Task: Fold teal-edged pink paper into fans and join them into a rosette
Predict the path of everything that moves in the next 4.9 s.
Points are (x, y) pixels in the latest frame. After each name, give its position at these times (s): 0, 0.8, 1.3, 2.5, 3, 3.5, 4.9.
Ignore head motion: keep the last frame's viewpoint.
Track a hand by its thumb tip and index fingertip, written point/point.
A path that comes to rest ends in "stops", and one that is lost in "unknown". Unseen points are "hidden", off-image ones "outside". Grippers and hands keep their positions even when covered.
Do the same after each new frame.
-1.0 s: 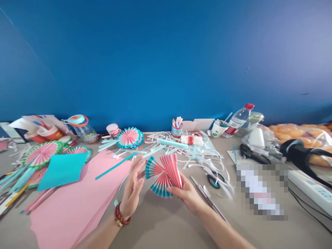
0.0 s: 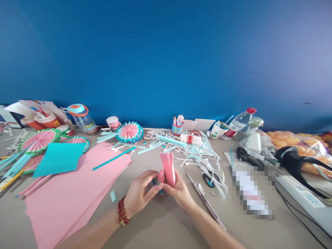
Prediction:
left hand: (159, 186)/(161, 176) (154, 181)/(158, 176) (153, 179)/(156, 177) (153, 177)/(154, 178) (153, 179)/(155, 178) (151, 180)/(156, 178) (149, 175)/(147, 159)
right hand: (161, 184)/(163, 171) (167, 175)/(165, 175) (177, 168)/(166, 174) (167, 174)/(166, 178) (168, 175)/(170, 174) (169, 185)/(168, 177) (174, 180)/(165, 178)

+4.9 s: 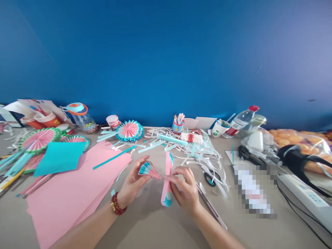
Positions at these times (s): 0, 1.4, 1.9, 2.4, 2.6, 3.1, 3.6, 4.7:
teal-edged pink pleated paper fans: (163, 178) (160, 183) (157, 185) (156, 183) (156, 182) (155, 183) (155, 182) (157, 182)
left hand: (149, 174)/(147, 157) (153, 178)/(153, 161) (154, 179)/(153, 161) (154, 179)/(152, 165) (154, 179)/(152, 165) (156, 182)/(152, 164) stops
right hand: (174, 179)/(166, 177) (168, 188)/(159, 186) (167, 186)/(162, 182) (167, 186)/(162, 183) (166, 185)/(162, 184) (164, 186)/(160, 185) (165, 185)/(161, 185) (165, 184)/(163, 185)

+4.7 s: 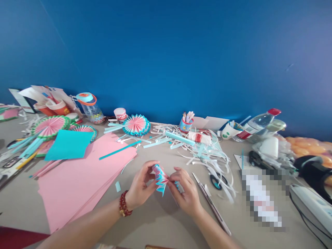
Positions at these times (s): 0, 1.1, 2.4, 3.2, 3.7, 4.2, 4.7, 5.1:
left hand: (160, 180)/(159, 164) (160, 179)/(158, 164) (159, 180)/(159, 165) (163, 188)/(160, 166) (160, 183)/(159, 166) (159, 182)/(159, 166) (158, 181)/(159, 167) (156, 177)/(158, 168)

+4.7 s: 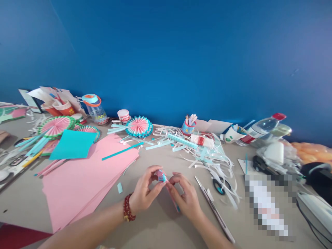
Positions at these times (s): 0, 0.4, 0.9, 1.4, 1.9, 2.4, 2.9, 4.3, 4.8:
teal-edged pink pleated paper fans: (163, 178) (163, 179) (165, 182) (161, 178) (157, 174) (155, 177) (160, 173) (192, 181) (180, 173)
left hand: (161, 183)/(162, 169) (158, 180)/(160, 170) (158, 180)/(160, 173) (153, 176)/(154, 169) (151, 174)/(150, 167) (149, 176)/(150, 168) unknown
right hand: (170, 184)/(169, 187) (169, 185)/(170, 186) (168, 191)/(170, 186) (169, 188)/(167, 184) (171, 184)/(167, 182) (172, 184)/(167, 184) (177, 179)/(171, 183) (178, 181)/(178, 178) (176, 177)/(174, 175)

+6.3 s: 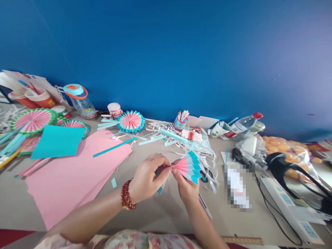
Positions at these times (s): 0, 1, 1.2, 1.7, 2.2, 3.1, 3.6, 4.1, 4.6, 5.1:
teal-edged pink pleated paper fans: (183, 167) (174, 171) (172, 176) (172, 176) (181, 165) (174, 177) (178, 167) (177, 169) (177, 173) (178, 166)
right hand: (172, 169)/(171, 169) (173, 169)/(171, 171) (174, 173)/(169, 170) (174, 176)/(170, 173) (174, 168)/(173, 168) (176, 172)/(170, 170) (175, 170)/(176, 170) (174, 171)/(175, 172) (177, 176)/(176, 174) (167, 177)/(170, 167)

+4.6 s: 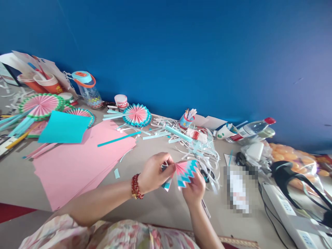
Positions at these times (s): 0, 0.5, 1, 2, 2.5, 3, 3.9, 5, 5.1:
teal-edged pink pleated paper fans: (181, 171) (183, 164) (183, 165) (177, 175) (178, 174) (189, 181) (179, 200) (175, 190) (175, 190)
left hand: (174, 164)/(172, 170) (173, 162)/(171, 166) (175, 162)/(174, 166) (179, 165)/(173, 169) (179, 166)/(172, 169) (178, 169)/(176, 172) (180, 177)/(180, 183) (175, 174)/(175, 180) (176, 174)/(176, 179)
right hand: (180, 174)/(180, 172) (171, 173)/(174, 164) (171, 171)/(176, 166) (179, 176)/(178, 172) (179, 175)/(181, 169) (190, 179)/(180, 170) (183, 183)/(182, 179) (181, 177)/(182, 179) (180, 177)/(182, 179)

